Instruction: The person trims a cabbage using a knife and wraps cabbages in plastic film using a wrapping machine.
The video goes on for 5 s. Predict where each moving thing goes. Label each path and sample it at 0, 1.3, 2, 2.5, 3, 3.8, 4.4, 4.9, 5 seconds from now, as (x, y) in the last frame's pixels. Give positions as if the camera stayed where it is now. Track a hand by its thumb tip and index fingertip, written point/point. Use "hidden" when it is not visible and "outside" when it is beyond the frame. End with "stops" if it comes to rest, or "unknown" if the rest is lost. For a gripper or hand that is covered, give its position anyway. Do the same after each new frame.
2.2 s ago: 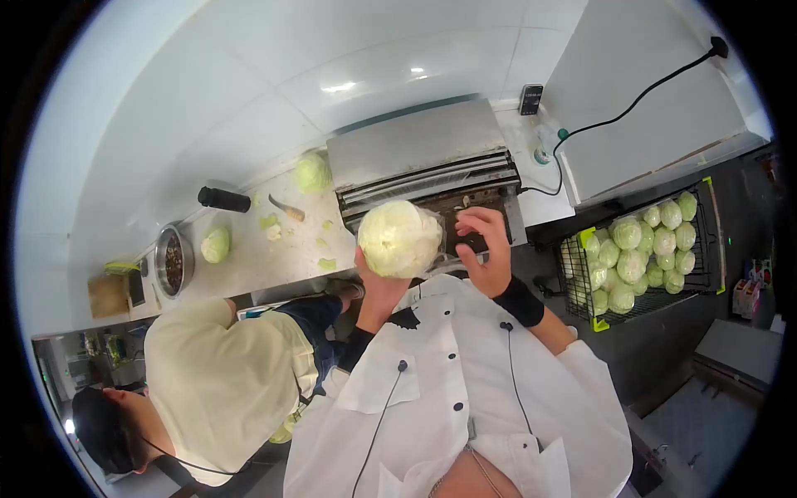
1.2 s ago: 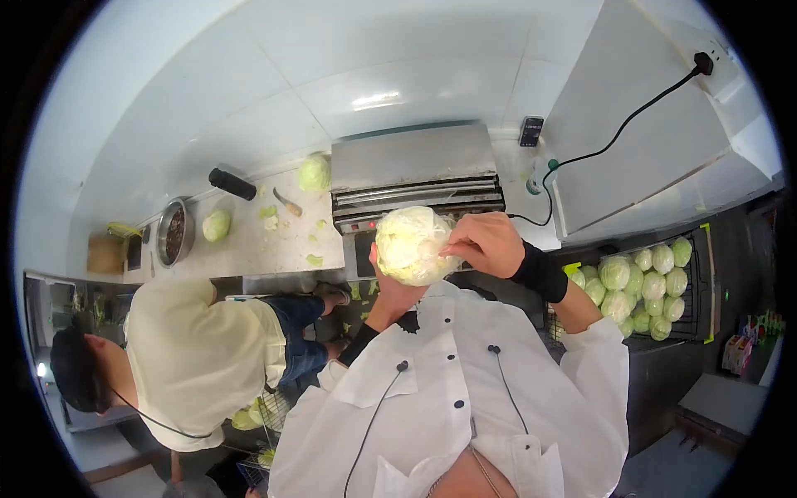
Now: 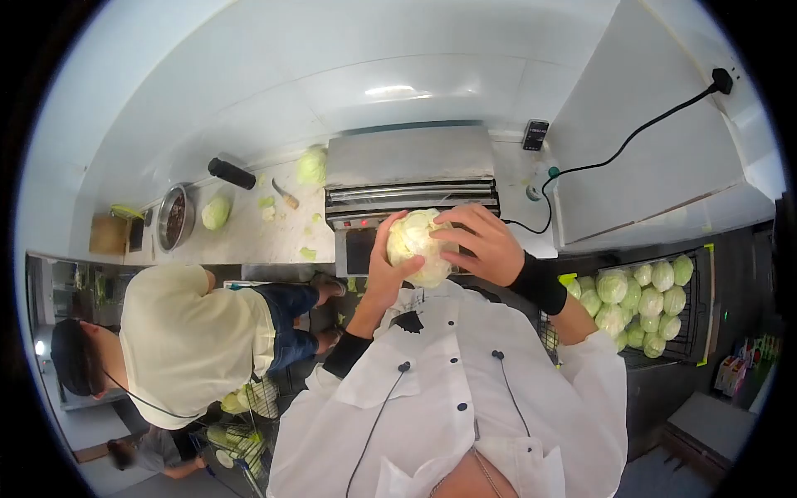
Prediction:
pale green cabbage: (420, 248) (400, 233) (406, 238) (418, 247) (413, 245) (417, 249) (409, 230) (415, 222) (418, 222)
crumpled piece of plastic film: (427, 250) (426, 224) (426, 240) (441, 244) (435, 242) (431, 262) (415, 237) (421, 229) (422, 229)
left hand: (422, 258)/(405, 214) (390, 244)/(384, 200) (399, 262)/(391, 203) (412, 272)/(403, 211) (404, 267)/(397, 208) (396, 272)/(401, 205) (391, 239)/(396, 191) (397, 231)/(393, 183) (400, 230)/(397, 184)
right hand: (450, 254)/(441, 234) (433, 227)/(433, 193) (444, 229)/(436, 214) (448, 220)/(456, 214) (446, 227)/(445, 216) (455, 261)/(456, 251) (432, 224)/(435, 182) (439, 237)/(448, 182) (430, 244)/(430, 190)

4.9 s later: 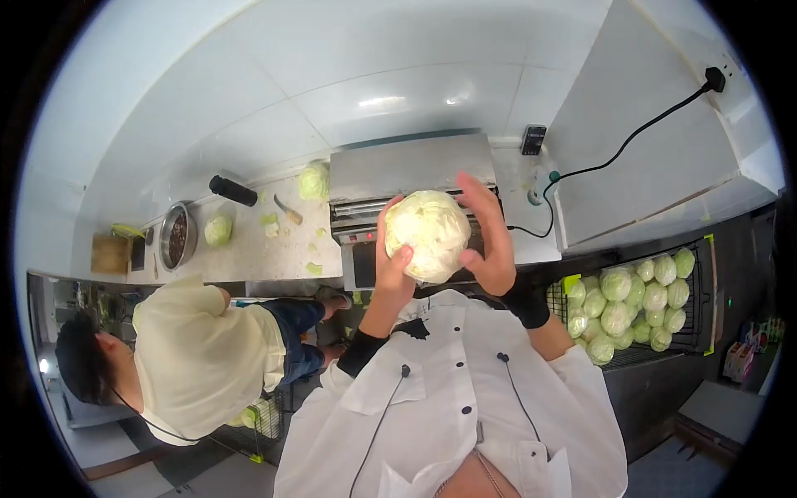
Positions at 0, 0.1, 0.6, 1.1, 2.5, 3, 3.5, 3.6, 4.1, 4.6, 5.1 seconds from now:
pale green cabbage: (427, 235) (430, 236) (439, 244) (456, 264) (419, 246) (427, 234) (418, 234) (410, 229) (412, 219) (410, 225) (419, 262)
crumpled piece of plastic film: (433, 243) (435, 242) (442, 248) (462, 257) (466, 243) (468, 225) (455, 228) (450, 227) (453, 217) (451, 216) (453, 242)
left hand: (411, 246)/(402, 197) (413, 245)/(406, 198) (431, 241)/(422, 211) (444, 253)/(447, 231) (384, 240)/(412, 226) (391, 232)/(416, 218) (399, 235)/(409, 221) (390, 233)/(402, 218) (384, 225)/(402, 207) (373, 219)/(414, 204) (396, 256)/(416, 250)
right hand: (452, 250)/(459, 196) (444, 257)/(442, 205) (444, 257)/(441, 216) (478, 262)/(473, 246) (506, 251)/(504, 255) (474, 242)/(463, 252) (467, 238)/(470, 243) (468, 235)/(474, 242) (455, 233)/(455, 230) (473, 211)/(471, 218) (440, 236)/(449, 229)

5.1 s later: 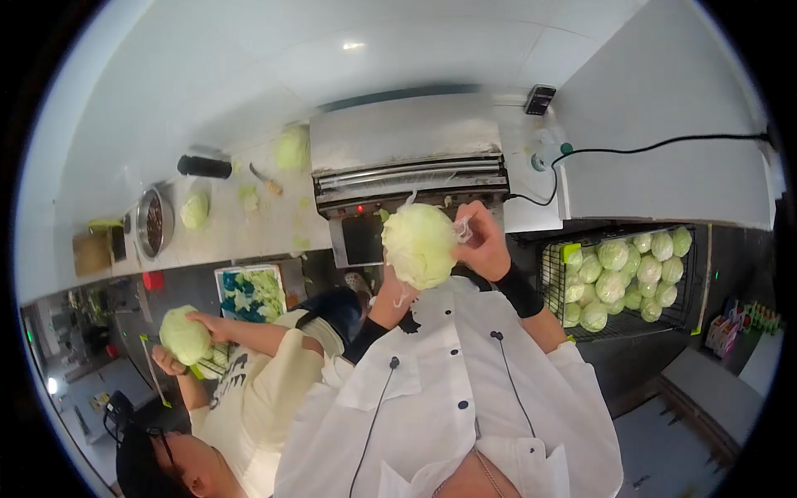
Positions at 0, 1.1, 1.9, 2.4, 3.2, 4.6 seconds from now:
pale green cabbage: (420, 245) (399, 238) (387, 234) (382, 240) (371, 240) (386, 228)
crumpled piece of plastic film: (461, 230) (435, 232) (428, 231) (459, 223) (545, 142) (540, 141)
left hand: (395, 242)/(415, 230) (359, 225)/(389, 209) (358, 228)/(390, 208) (362, 225)/(396, 209) (344, 229)/(380, 212) (352, 215)/(393, 199)
right hand: (451, 234)/(460, 224) (430, 238)/(431, 223) (442, 243)/(442, 230) (503, 207)/(501, 204) (557, 133)/(559, 131) (529, 156)/(533, 155)

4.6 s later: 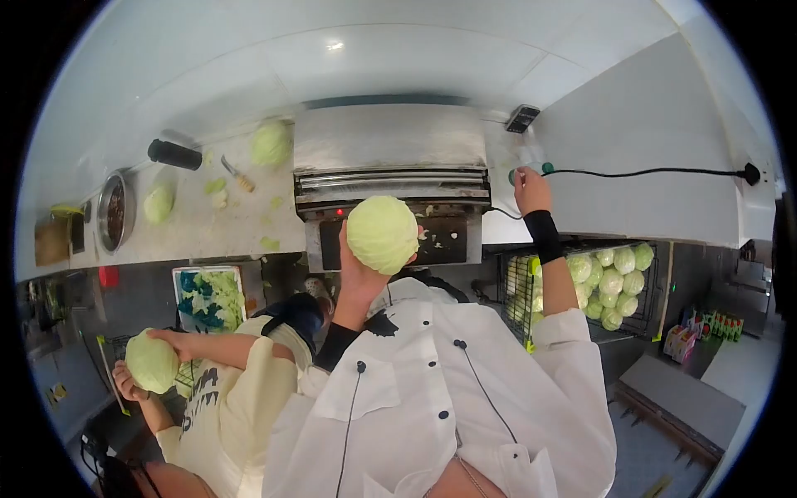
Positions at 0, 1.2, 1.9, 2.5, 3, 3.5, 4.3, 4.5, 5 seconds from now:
pale green cabbage: (381, 234) (394, 131) (383, 138) stops
left hand: (347, 218)/(390, 204) (376, 130)/(370, 122) (365, 131)/(355, 135) (367, 139)/(353, 130) (367, 143)/(350, 130) (356, 146)/(346, 134) (315, 188)/(316, 177) stops
right hand: (515, 172)/(518, 171) (389, 158)/(407, 109) (391, 163)/(381, 113) (390, 157)/(381, 111) (394, 156)/(382, 115) (407, 150)/(407, 125) (450, 190)/(454, 187) stops

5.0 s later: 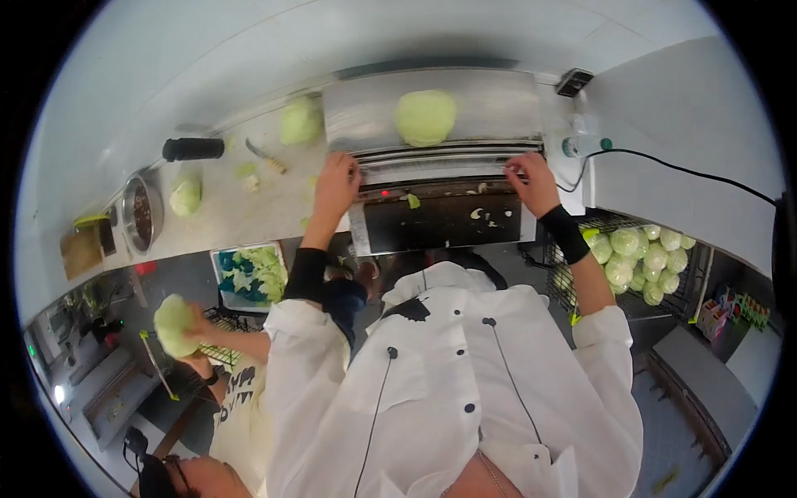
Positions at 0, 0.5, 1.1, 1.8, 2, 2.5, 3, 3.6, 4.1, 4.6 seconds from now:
sheet of clear plastic film: (432, 167) (422, 164) (422, 165) (425, 170) (427, 170) (426, 139) (418, 112) (417, 63) (416, 105) (421, 116)
left hand: (354, 170)/(353, 164) (351, 175)/(352, 168) (346, 174)/(345, 171) (333, 183)/(338, 180) (324, 186)/(328, 183) (298, 155)/(299, 154) (287, 104)/(284, 102) (311, 28)/(310, 30) (362, 80)/(354, 68) (363, 116)/(378, 96)
right hand: (509, 172)/(511, 167) (502, 169)/(494, 162) (502, 157)/(502, 152) (519, 168)/(514, 162) (529, 175)/(518, 173) (551, 139)/(539, 124) (556, 102)/(535, 100) (507, 41)/(496, 28) (474, 84)/(474, 69) (479, 114)/(477, 98)

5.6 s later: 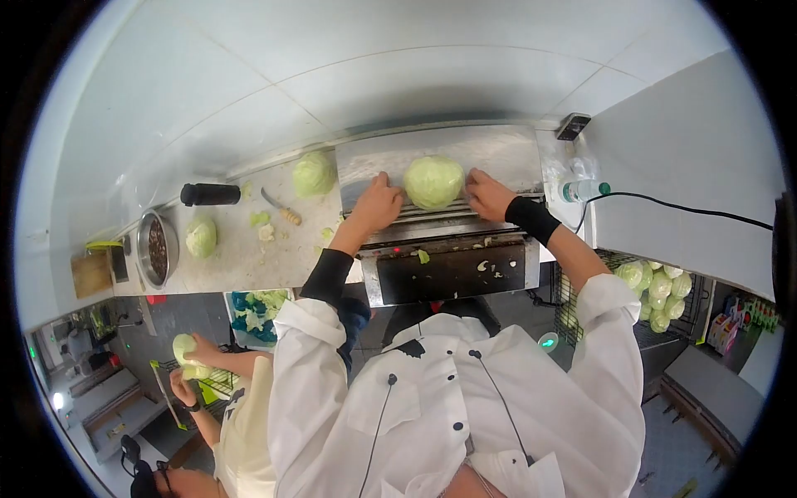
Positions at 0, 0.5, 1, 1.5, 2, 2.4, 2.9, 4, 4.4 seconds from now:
pale green cabbage: (433, 182) (433, 182) (434, 181) (433, 180) (436, 181) (439, 184) (443, 216) (444, 260) (442, 270)
sheet of clear plastic film: (433, 183) (433, 183) (434, 182) (433, 182) (435, 183) (438, 186) (443, 217) (440, 249) (439, 255)
left hand: (397, 198)/(399, 192) (399, 199)/(405, 193) (403, 192)/(404, 181) (426, 179)/(412, 167) (441, 189)/(415, 168) (445, 198)/(415, 171) (447, 237)/(414, 201) (453, 289)/(419, 252) (450, 299)/(417, 263)
right hand: (471, 201)/(472, 197) (466, 198)/(465, 199) (455, 189)/(466, 163) (437, 186)/(453, 163) (437, 185)/(458, 169) (442, 192)/(455, 174) (447, 232)/(464, 196) (452, 287)/(469, 243) (451, 298)/(465, 255)

